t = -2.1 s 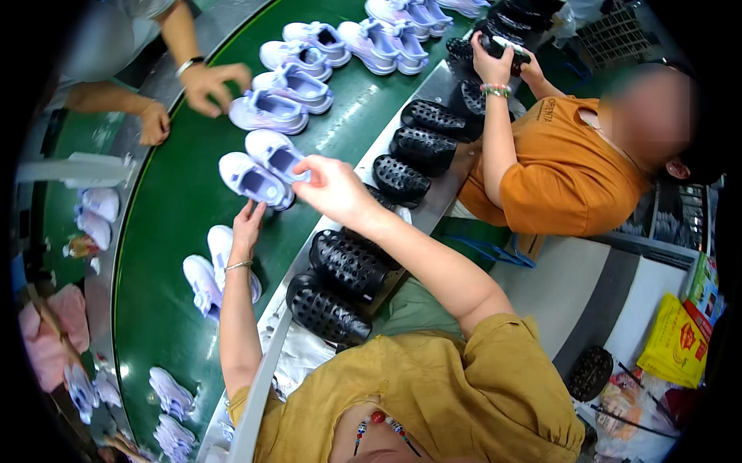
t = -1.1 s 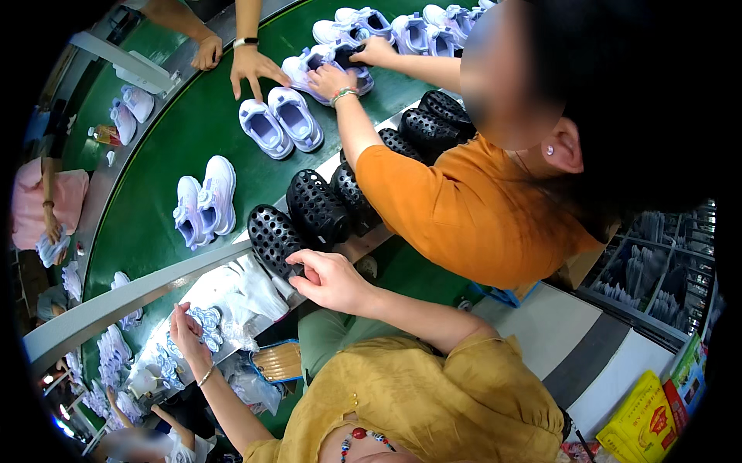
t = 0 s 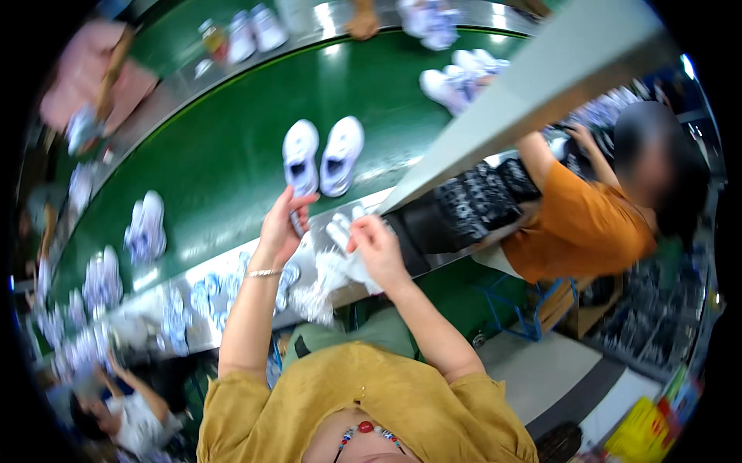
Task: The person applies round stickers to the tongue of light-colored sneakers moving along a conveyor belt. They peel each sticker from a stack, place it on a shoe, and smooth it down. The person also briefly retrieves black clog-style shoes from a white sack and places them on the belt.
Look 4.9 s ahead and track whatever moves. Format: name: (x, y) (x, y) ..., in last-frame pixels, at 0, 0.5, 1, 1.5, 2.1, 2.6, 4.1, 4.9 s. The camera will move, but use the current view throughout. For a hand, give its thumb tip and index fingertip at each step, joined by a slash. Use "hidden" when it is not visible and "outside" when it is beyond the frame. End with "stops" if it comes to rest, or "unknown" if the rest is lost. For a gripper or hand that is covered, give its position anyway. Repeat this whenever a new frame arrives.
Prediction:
round blue and silver tag: (297, 222) (303, 239) (263, 262) (255, 285) (255, 280) hidden hidden hidden
round blue-rimmed tag with black center: hidden hidden hidden hidden hidden (210, 287) (209, 272) (243, 258)
left hand: (289, 186)/(316, 198) (295, 232)/(298, 220) (263, 262)/(264, 252) (258, 281)/(255, 273) (257, 284)/(257, 280) (233, 299)/(234, 296) (202, 278)/(203, 277) (237, 251)/(237, 250)
right hand: (353, 232)/(351, 230) (314, 238)/(315, 242) (309, 253)/(313, 255) (266, 294)/(259, 280) (258, 279)/(256, 272) (249, 304)/(252, 302) (221, 282)/(226, 284) (248, 251)/(248, 249)

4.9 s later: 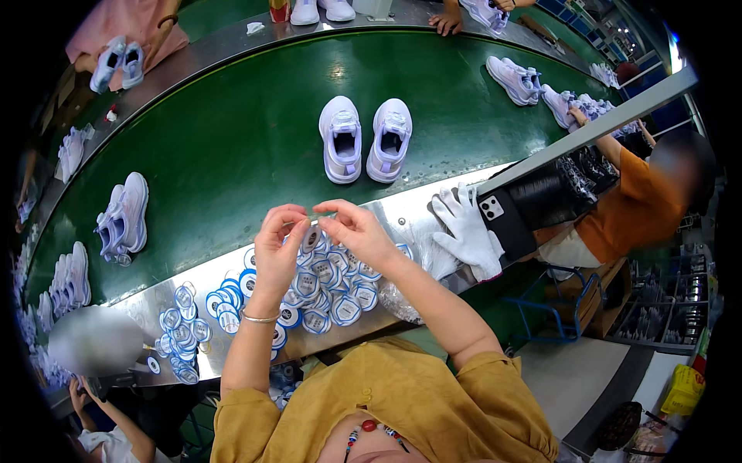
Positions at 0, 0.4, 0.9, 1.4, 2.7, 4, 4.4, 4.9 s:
white and lavender sneaker: (341, 139) (341, 139) (341, 139) (341, 139) (341, 139) (306, 135) (239, 143) (198, 163)
white and lavender sneaker: (390, 140) (390, 140) (390, 140) (390, 140) (390, 140) (354, 144) (274, 143) (233, 156)
left hand: (306, 222)/(306, 221) (338, 180)/(338, 176) (336, 173)/(336, 176) (318, 177)/(318, 178) (314, 168)/(312, 156) (349, 195)/(336, 159) (271, 166)/(252, 164) (227, 169)/(210, 166)
right hand: (323, 222)/(320, 223) (370, 195)/(373, 198) (361, 188)/(362, 184) (348, 191)/(347, 182) (322, 167)/(324, 159) (390, 173)/(388, 156) (490, 399)/(466, 407) (436, 234)/(432, 227)

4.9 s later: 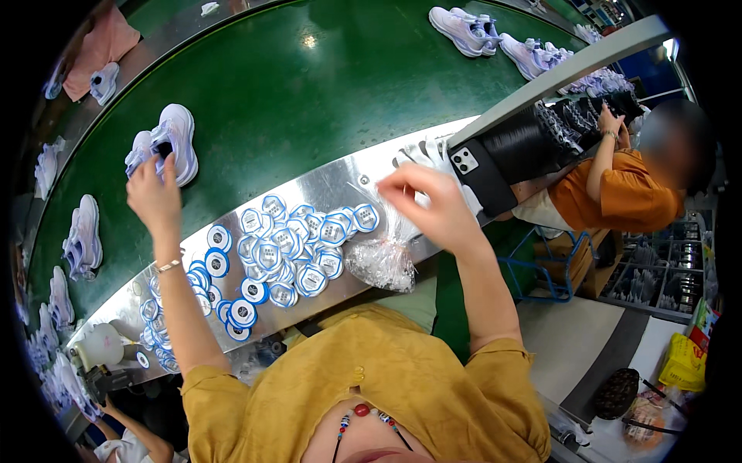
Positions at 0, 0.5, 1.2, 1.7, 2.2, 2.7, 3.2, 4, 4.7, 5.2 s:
white and lavender sneaker: (144, 156) (130, 189) stops
white and lavender sneaker: (176, 142) (157, 166) stops
round blue and silver tag: (365, 218) (365, 218) (368, 211) (351, 220) (342, 261) hidden hidden hidden hidden hidden
round blue-rimmed tag with black center: hidden hidden hidden hidden hidden hidden hidden (217, 260) (196, 258) (184, 267)
left hand: (172, 156)/(156, 157) (396, 257)/(397, 236) (361, 222)/(357, 201) (345, 219)/(340, 215) (345, 255)/(347, 258) (328, 239)/(315, 233) (297, 250)/(289, 245) (207, 256)/(204, 257) (189, 252)/(185, 254) (176, 253)/(180, 251)
right hand: (390, 195)/(385, 187) (381, 190)/(379, 185) (391, 213)/(390, 214) (362, 216)/(365, 217) (353, 255)/(350, 247) (358, 253)/(362, 253) (336, 248)/(340, 248) (314, 240)/(317, 239) (347, 235)/(347, 233) (336, 230)/(335, 227)

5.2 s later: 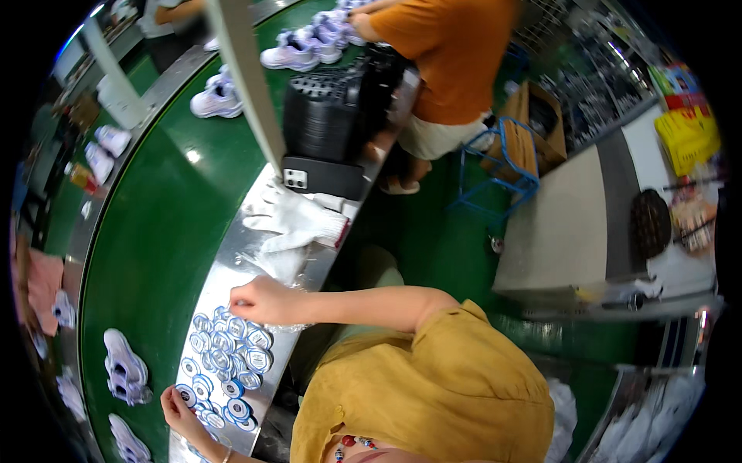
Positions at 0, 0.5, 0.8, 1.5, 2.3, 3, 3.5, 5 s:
round blue-rimmed tag with black center: (183, 396) (227, 329) (230, 300) (270, 196) (290, 206) hidden hidden hidden
left hand: (172, 390)/(175, 387) (213, 319)/(210, 312) (222, 307)/(220, 301) (265, 204)/(263, 205) (274, 195)/(284, 198) (218, 248)/(223, 251) (226, 222)/(229, 226) (411, 248)/(406, 246)
right hand: (237, 312)/(238, 310) (230, 316)/(236, 316) (236, 289)/(242, 291) (287, 187)/(291, 187) (292, 182)/(295, 194) (263, 267)/(273, 268) (260, 260)/(263, 261) (530, 188)/(513, 194)

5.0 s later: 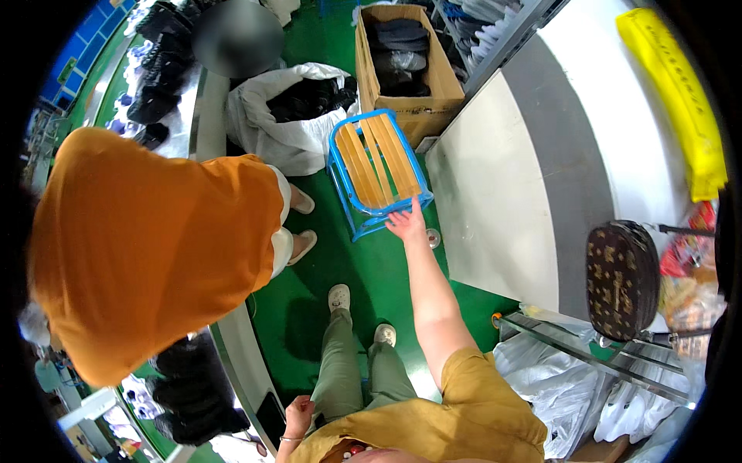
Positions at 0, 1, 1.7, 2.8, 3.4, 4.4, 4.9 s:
blue metal stool with wooden seat: (376, 166) (438, 257) (447, 218) hidden hidden hidden hidden
black perforated clog-style shoe: hidden hidden hidden (311, 102) (309, 88) (225, 59) (274, 99)
left hand: (312, 403)/(309, 399) (307, 328)/(307, 324) (299, 309)/(299, 306) (304, 123)/(300, 129) (319, 81)/(306, 82) (222, 62)/(210, 81) (297, 95)/(260, 111)
right hand: (412, 196)/(399, 208) (466, 299)/(457, 296) (414, 220)/(412, 209) (306, 103)/(306, 100) (320, 84)/(314, 93) (220, 48)/(220, 60) (266, 89)/(271, 99)

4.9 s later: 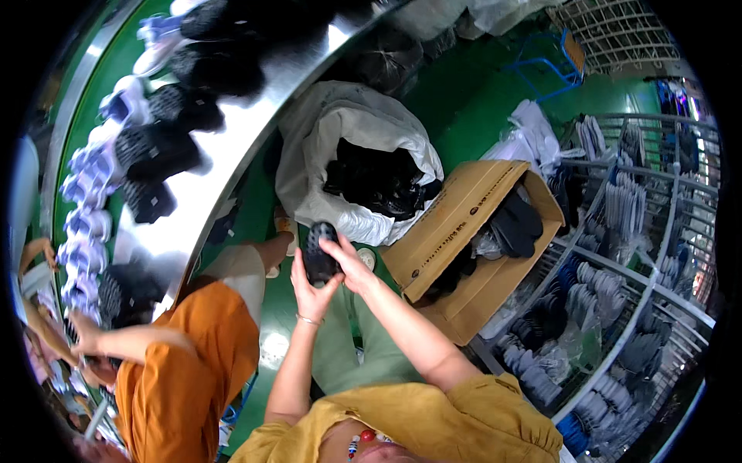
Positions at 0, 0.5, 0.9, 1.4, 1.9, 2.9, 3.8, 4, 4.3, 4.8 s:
black perforated clog-style shoe: (321, 252) (360, 196) hidden hidden hidden hidden hidden hidden hidden hidden
large white woven sack: (359, 164) (358, 160) (347, 169) (338, 166) (332, 163) (333, 167) (346, 173) (331, 158) (330, 163) (331, 168)
left hand: (342, 279)/(298, 249) (320, 180)/(304, 175) (279, 196)/(273, 193) (328, 161)/(330, 152) (301, 128)/(302, 118) (297, 154)/(298, 143) (298, 166)/(299, 154) (298, 168)/(298, 156) stops
right hand: (321, 243)/(323, 230) (354, 198)/(368, 183) (338, 174)/(335, 165) (345, 142)/(343, 135) (320, 159)/(317, 149) (337, 127)/(335, 114) (349, 147)/(350, 133) (349, 152)/(351, 137) (348, 155)/(350, 139) (341, 165)/(344, 149)

